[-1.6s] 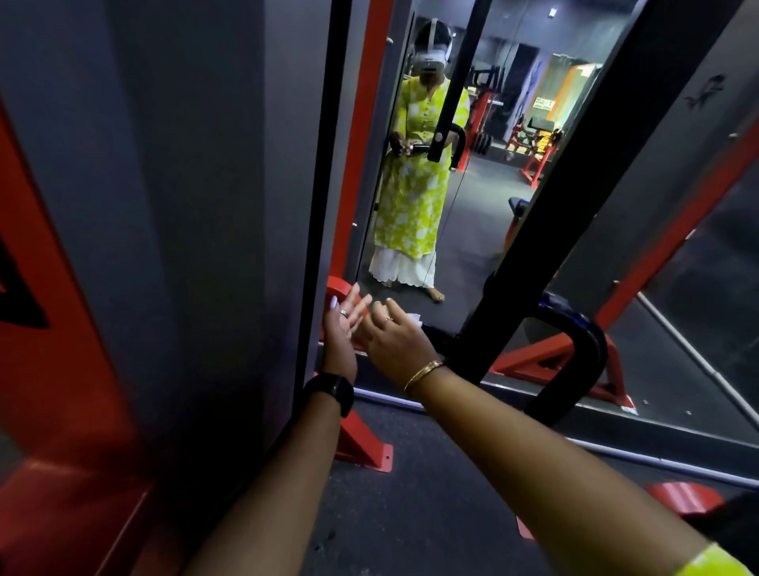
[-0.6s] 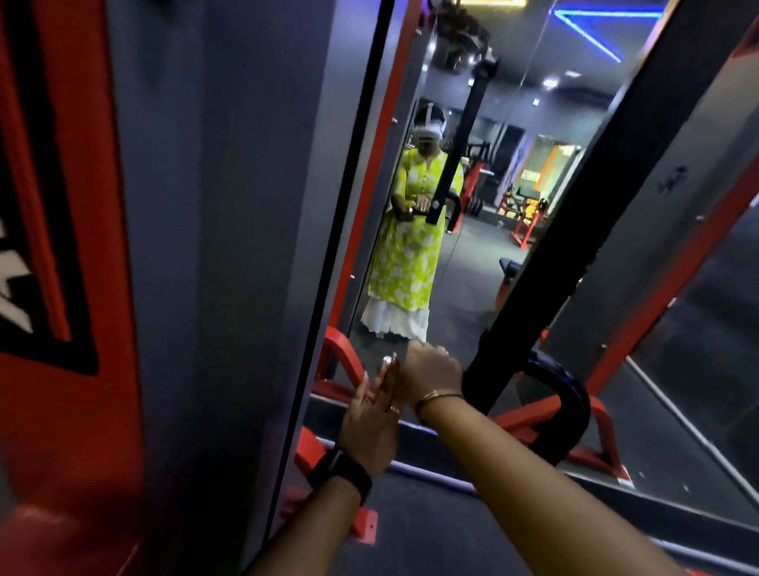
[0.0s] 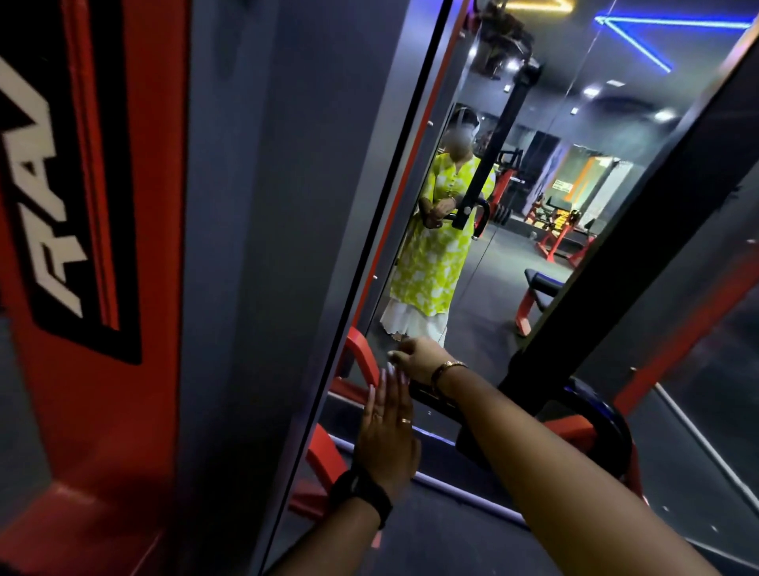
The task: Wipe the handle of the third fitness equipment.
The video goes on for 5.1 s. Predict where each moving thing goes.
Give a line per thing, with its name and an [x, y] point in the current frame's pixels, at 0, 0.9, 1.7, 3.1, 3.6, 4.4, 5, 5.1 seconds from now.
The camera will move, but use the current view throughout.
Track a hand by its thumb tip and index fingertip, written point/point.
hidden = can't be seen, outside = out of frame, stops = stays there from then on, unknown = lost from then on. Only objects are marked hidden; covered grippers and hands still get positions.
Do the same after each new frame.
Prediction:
white cleaning wipe: hidden hidden [447, 406] [454, 400] [441, 389] [443, 444] [461, 454] [472, 473]
left hand: [410, 443]/[399, 371] [361, 373]/[400, 364] [415, 395]/[420, 371] [414, 395]/[424, 376] [420, 389]/[425, 375] [418, 397]/[425, 374] [438, 425]/[458, 424] [453, 449]/[466, 449]
right hand: [392, 353]/[396, 361] [384, 400]/[384, 402] [445, 448]/[433, 417] [451, 424]/[444, 402] [437, 413]/[429, 399] [445, 458]/[433, 441] [473, 434]/[478, 424] [485, 453]/[488, 438]

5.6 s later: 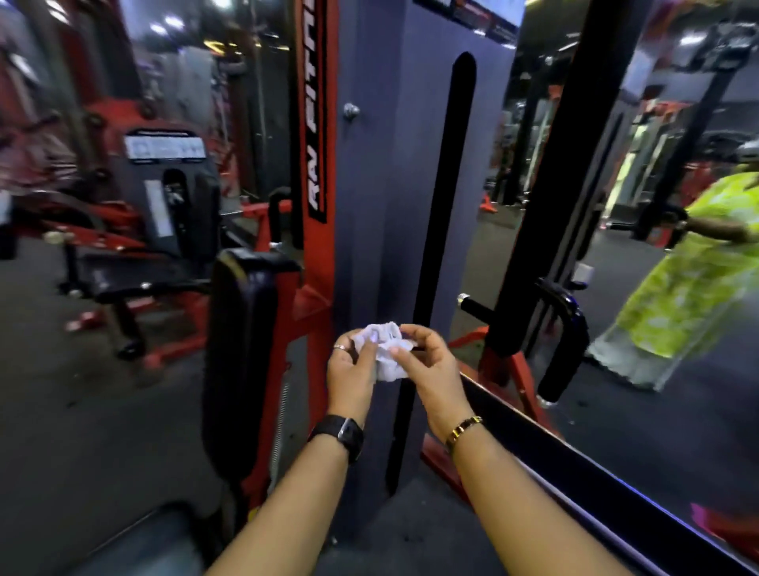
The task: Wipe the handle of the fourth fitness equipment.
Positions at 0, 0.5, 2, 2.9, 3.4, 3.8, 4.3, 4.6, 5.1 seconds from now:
white cleaning wipe: [384, 350] [228, 401] hidden outside outside outside [71, 191] [123, 198] [203, 209]
left hand: [374, 336]/[374, 333] [217, 384]/[234, 381] unknown
right hand: [389, 349]/[397, 332] [250, 404]/[236, 386] unknown

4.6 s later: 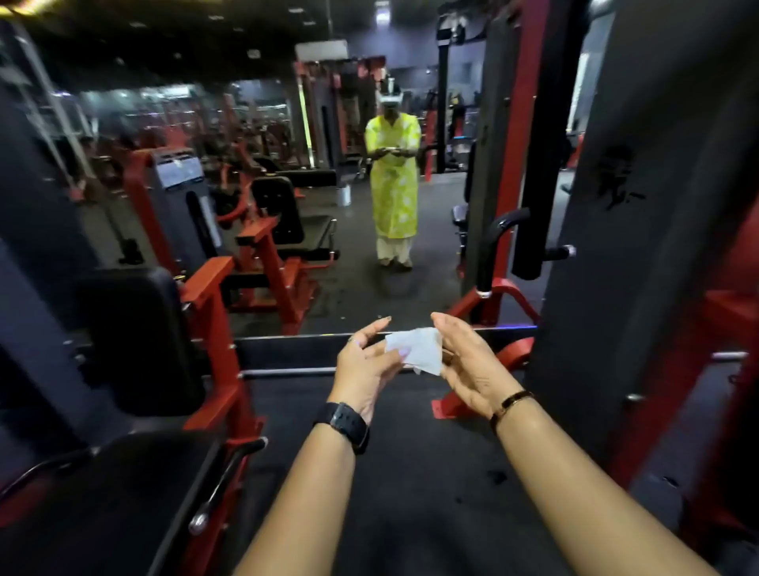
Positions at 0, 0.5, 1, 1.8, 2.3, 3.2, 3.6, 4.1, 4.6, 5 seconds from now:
white cleaning wipe: [415, 350] [536, 283] [576, 262] [588, 234] [557, 229] [562, 241] [561, 237] [568, 238] [563, 245] [560, 251]
left hand: [407, 352]/[392, 323] [527, 274]/[521, 261] [568, 252]/[568, 243] [577, 237]/[579, 224] [546, 257]/[551, 223] [547, 254]/[552, 223] [539, 266]/[547, 230] [531, 273]/[546, 235] [533, 275]/[547, 236] [540, 269]/[550, 234]
right hand: [432, 328]/[427, 319] [530, 289]/[536, 280] [569, 263]/[566, 256] [583, 234]/[586, 230] [566, 239]/[556, 225] [562, 253]/[551, 239] [566, 251]/[553, 240] [560, 250]/[557, 242] [559, 238]/[551, 244] [558, 251]/[554, 246]

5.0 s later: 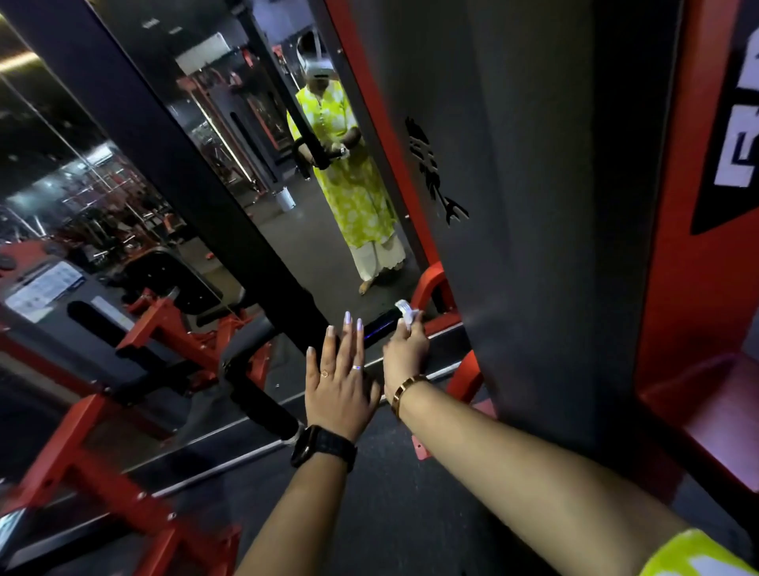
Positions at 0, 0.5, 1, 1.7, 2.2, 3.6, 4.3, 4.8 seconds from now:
white cleaning wipe: [406, 312] [364, 344] [365, 345] [356, 310] [345, 324] [409, 326] [379, 311] [376, 316]
left hand: [368, 376]/[352, 320] [349, 370]/[335, 321] [352, 365]/[317, 319] [362, 370]/[306, 313] [357, 368]/[304, 313] [346, 368]/[340, 320] [339, 374]/[332, 330] [353, 368]/[323, 316]
right hand: [401, 315]/[396, 306] [363, 360]/[349, 339] [381, 364]/[359, 333] [357, 301]/[360, 304] [351, 338]/[343, 331] [410, 315]/[398, 312] [381, 348]/[358, 322] [400, 332]/[375, 311]

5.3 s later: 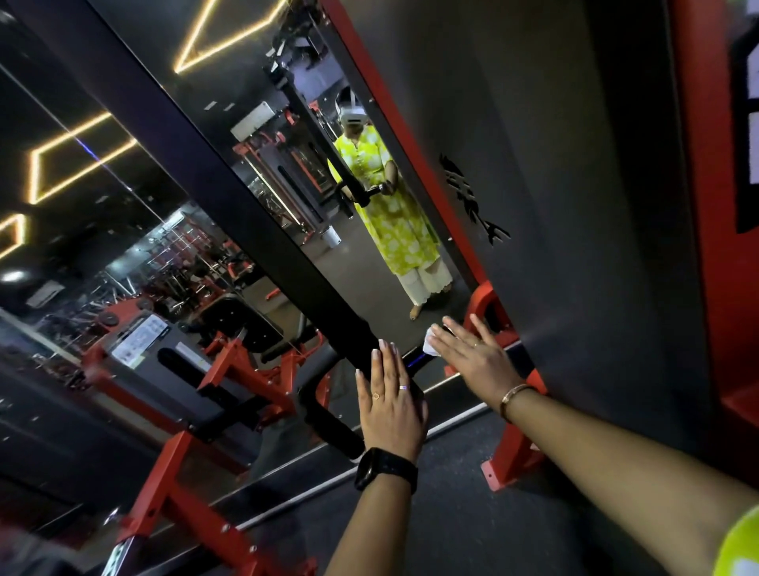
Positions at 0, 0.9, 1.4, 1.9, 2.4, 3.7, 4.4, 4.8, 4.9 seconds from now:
white cleaning wipe: [433, 341] [426, 337] [422, 334] [453, 343] [422, 327] [334, 417] [336, 425] [337, 435] [330, 433]
left hand: [415, 396]/[384, 344] [419, 389]/[384, 341] [417, 387]/[383, 340] [413, 387]/[380, 343] [401, 431]/[374, 385] [311, 403]/[327, 375] [301, 408]/[326, 377] [304, 403]/[326, 377] [306, 401]/[328, 378]
right hand: [462, 348]/[435, 328] [413, 344]/[403, 344] [412, 364]/[404, 367] [450, 334]/[438, 334] [429, 334]/[424, 303] [334, 435]/[337, 400] [369, 448]/[319, 425] [349, 455]/[318, 445] [345, 450]/[316, 438]

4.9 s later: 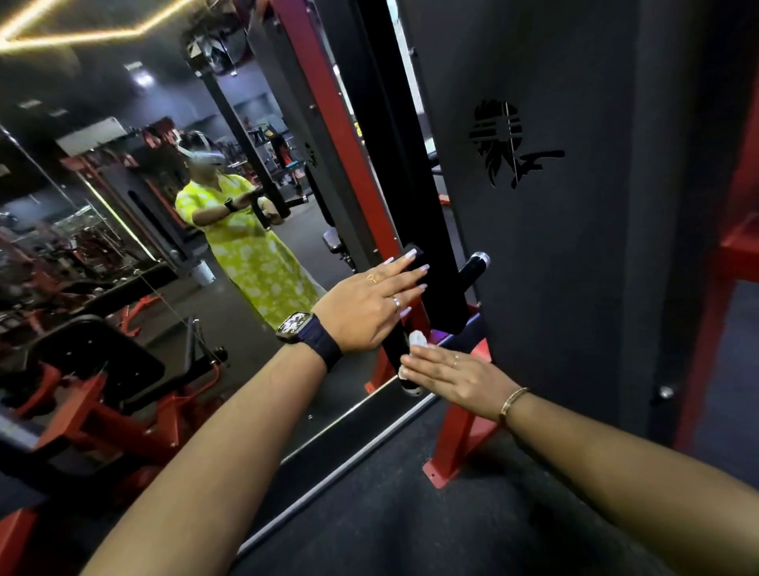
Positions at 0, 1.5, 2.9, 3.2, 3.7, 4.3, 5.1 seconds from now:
white cleaning wipe: [414, 349] [421, 395] [388, 384] [427, 394] [411, 347] [410, 341] [379, 315]
left hand: [406, 303]/[418, 282] [408, 302]/[418, 282] [409, 303]/[415, 285] [409, 305]/[418, 282] [414, 298]/[426, 269] [399, 300]/[427, 284] [380, 273]/[429, 270]
right hand: [430, 367]/[403, 355] [427, 387]/[411, 391] [401, 398]/[399, 392] [438, 415]/[445, 409] [429, 367]/[415, 334] [405, 357]/[413, 326] [384, 327]/[393, 306]

